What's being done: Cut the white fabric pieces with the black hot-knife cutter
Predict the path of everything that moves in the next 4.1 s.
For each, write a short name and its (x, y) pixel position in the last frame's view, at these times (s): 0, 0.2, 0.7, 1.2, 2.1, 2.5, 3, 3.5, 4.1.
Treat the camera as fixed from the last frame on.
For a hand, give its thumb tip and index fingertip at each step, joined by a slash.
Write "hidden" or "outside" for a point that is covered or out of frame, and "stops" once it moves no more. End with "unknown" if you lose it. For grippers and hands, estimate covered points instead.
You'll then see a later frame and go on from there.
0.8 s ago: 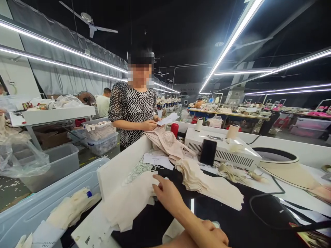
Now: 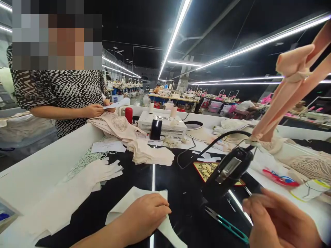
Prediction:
black hot-knife cutter: (228, 172) (229, 171) (195, 156) (192, 156) stops
left hand: (165, 212)/(170, 215) (163, 207)/(167, 209) (166, 215)/(170, 204) stops
right hand: (245, 202)/(257, 191) (215, 178)/(227, 157) (183, 157)/(189, 155) (183, 158)/(187, 151) (181, 163)/(187, 151) stops

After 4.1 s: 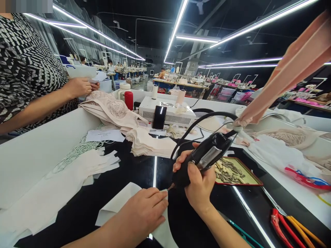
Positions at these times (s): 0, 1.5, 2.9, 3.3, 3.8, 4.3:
black hot-knife cutter: (203, 156) (210, 154) (238, 192) (240, 193) (242, 192) (240, 193)
white fabric piece: (137, 210) (141, 201) (130, 198) stops
left hand: (165, 215)/(169, 202) (156, 197)/(160, 189) (172, 218)/(171, 223) (173, 221)/(172, 225) (172, 222)/(174, 225) (173, 223)/(176, 225)
right hand: (187, 160)/(193, 147) (187, 164)/(195, 151) (213, 200)/(217, 176) (213, 200)/(217, 176) (216, 200)/(220, 176) (213, 198)/(218, 177)

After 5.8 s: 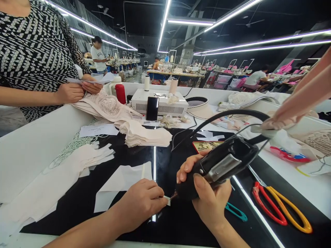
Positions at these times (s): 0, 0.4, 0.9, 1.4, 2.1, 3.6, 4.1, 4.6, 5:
black hot-knife cutter: (217, 167) (221, 173) (221, 173) (220, 170) (200, 158) (216, 168) (213, 172) (211, 161) (210, 152)
white fabric piece: (126, 184) (126, 184) (128, 184) (127, 184) (128, 184) (128, 183) (130, 186) (139, 181) (147, 177)
left hand: (165, 200)/(168, 202) (165, 201)/(167, 203) (160, 194)/(161, 198) (161, 194)/(161, 198) (162, 194)/(159, 199) (161, 194)/(161, 198) (164, 196)/(160, 198) unknown
right hand: (195, 171)/(202, 156) (196, 178)/(202, 161) (197, 179)/(202, 160) (197, 176)/(202, 157) (178, 162)/(186, 149) (195, 172)/(201, 155) (194, 176)/(199, 161) unknown

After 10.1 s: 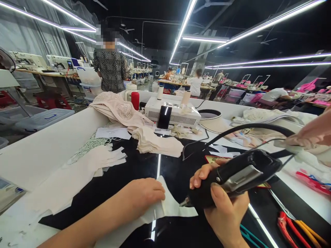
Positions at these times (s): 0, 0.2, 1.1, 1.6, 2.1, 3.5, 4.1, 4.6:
black hot-knife cutter: (237, 177) (235, 178) (230, 170) (200, 149) (198, 151) (211, 157) (213, 162) (212, 163)
left hand: (154, 195)/(163, 203) (154, 186)/(166, 188) (155, 188)/(163, 190) (152, 188)/(164, 190) (153, 187)/(164, 190) (155, 191)/(165, 194) (163, 202)/(168, 205) (158, 200)/(168, 206)
right hand: (211, 179)/(218, 164) (210, 179)/(216, 166) (206, 169)/(212, 158) (183, 151)/(192, 143) (181, 153)/(190, 144) (192, 160)/(200, 149) (192, 164)/(200, 153) (192, 165)/(201, 155)

